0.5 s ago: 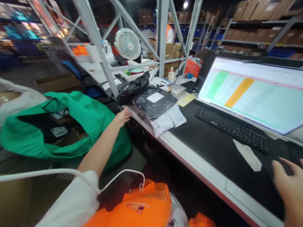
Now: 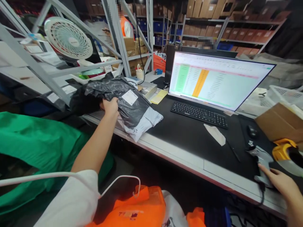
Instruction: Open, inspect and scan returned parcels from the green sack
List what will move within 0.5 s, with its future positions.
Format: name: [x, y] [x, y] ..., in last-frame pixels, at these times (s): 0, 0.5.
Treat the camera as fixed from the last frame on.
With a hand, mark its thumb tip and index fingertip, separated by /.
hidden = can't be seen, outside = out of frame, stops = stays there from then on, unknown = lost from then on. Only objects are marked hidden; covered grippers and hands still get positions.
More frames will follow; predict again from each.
flat black parcel with white label: [124, 101] [150, 99]
left hand: [118, 98]/[112, 94] [141, 103]/[135, 101]

